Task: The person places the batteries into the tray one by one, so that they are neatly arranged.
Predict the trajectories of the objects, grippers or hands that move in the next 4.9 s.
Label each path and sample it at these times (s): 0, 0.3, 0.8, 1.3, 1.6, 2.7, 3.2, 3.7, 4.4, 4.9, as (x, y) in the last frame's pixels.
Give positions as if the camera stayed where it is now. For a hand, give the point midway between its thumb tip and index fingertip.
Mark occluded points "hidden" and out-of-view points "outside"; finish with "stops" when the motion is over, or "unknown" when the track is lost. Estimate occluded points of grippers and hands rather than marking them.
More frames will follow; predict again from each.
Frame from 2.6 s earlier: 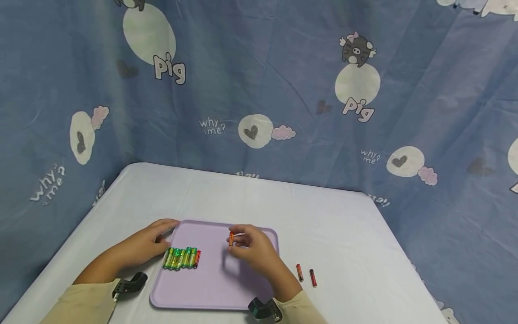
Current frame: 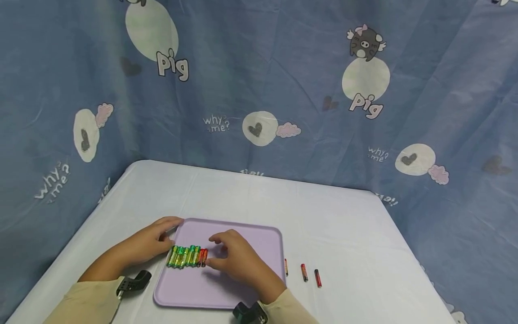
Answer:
small orange and black battery: (286, 266) (286, 266) (286, 266) (286, 266) (286, 266) (287, 264) (288, 261) (290, 252) (281, 248) (272, 248)
right hand: (201, 251) (211, 248) (237, 244) (271, 244) (280, 249) (280, 266) (279, 263) (280, 254) (272, 251) (262, 251)

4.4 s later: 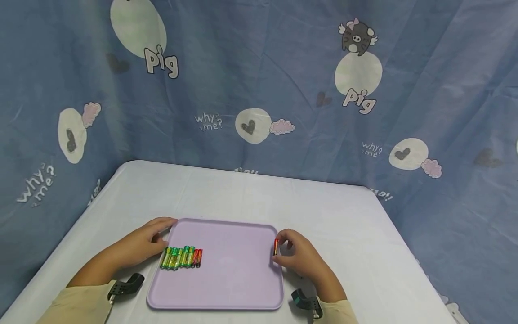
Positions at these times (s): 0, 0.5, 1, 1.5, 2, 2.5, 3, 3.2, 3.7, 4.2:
small orange and black battery: (276, 247) (267, 247) (243, 250) (216, 254) (205, 258) stops
right hand: (267, 249) (257, 249) (234, 254) (209, 257) (197, 261) (195, 260) (194, 261) (192, 261) (198, 259) (210, 254)

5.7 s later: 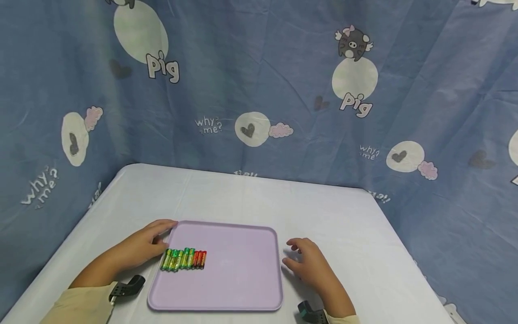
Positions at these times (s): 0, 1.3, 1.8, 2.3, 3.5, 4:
small orange and black battery: hidden (302, 271) (302, 264) (301, 262) (274, 245) (258, 244)
right hand: (277, 251) (290, 272) (290, 265) (289, 262) (264, 246) (247, 245)

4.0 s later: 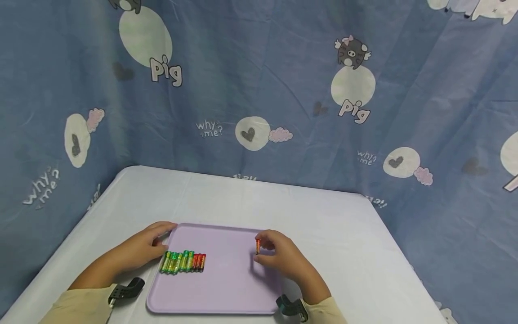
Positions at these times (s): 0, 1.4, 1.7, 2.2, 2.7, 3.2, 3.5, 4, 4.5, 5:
small orange and black battery: (257, 247) (210, 256) (209, 259) (207, 262) stops
right hand: (247, 248) (202, 258) (200, 261) (198, 266) (197, 267) (198, 267) (206, 267) (228, 264) (252, 255) (276, 255)

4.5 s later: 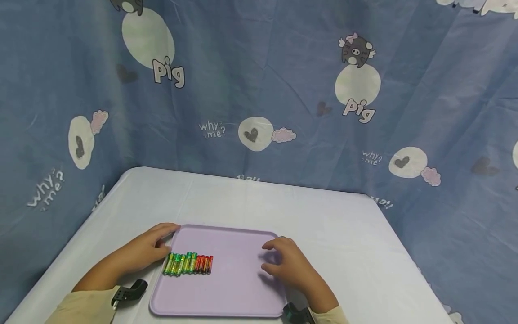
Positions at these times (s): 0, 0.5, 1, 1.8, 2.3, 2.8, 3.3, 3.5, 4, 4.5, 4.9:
small red and black battery: (316, 282) (316, 282) (316, 282) (316, 282) (318, 283) (314, 280) (308, 276) (303, 272) (286, 265) (255, 266) (238, 267)
right hand: (255, 257) (280, 257) (293, 261) (302, 276) (307, 283) (304, 281) (297, 276) (292, 273) (274, 266) (245, 268) (230, 268)

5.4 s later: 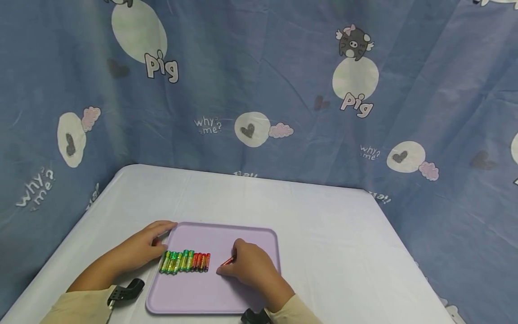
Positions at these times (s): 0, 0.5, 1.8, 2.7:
small red and black battery: (227, 263) (221, 261) (208, 273) (212, 262)
right hand: (220, 265) (218, 265) (201, 274) (201, 265)

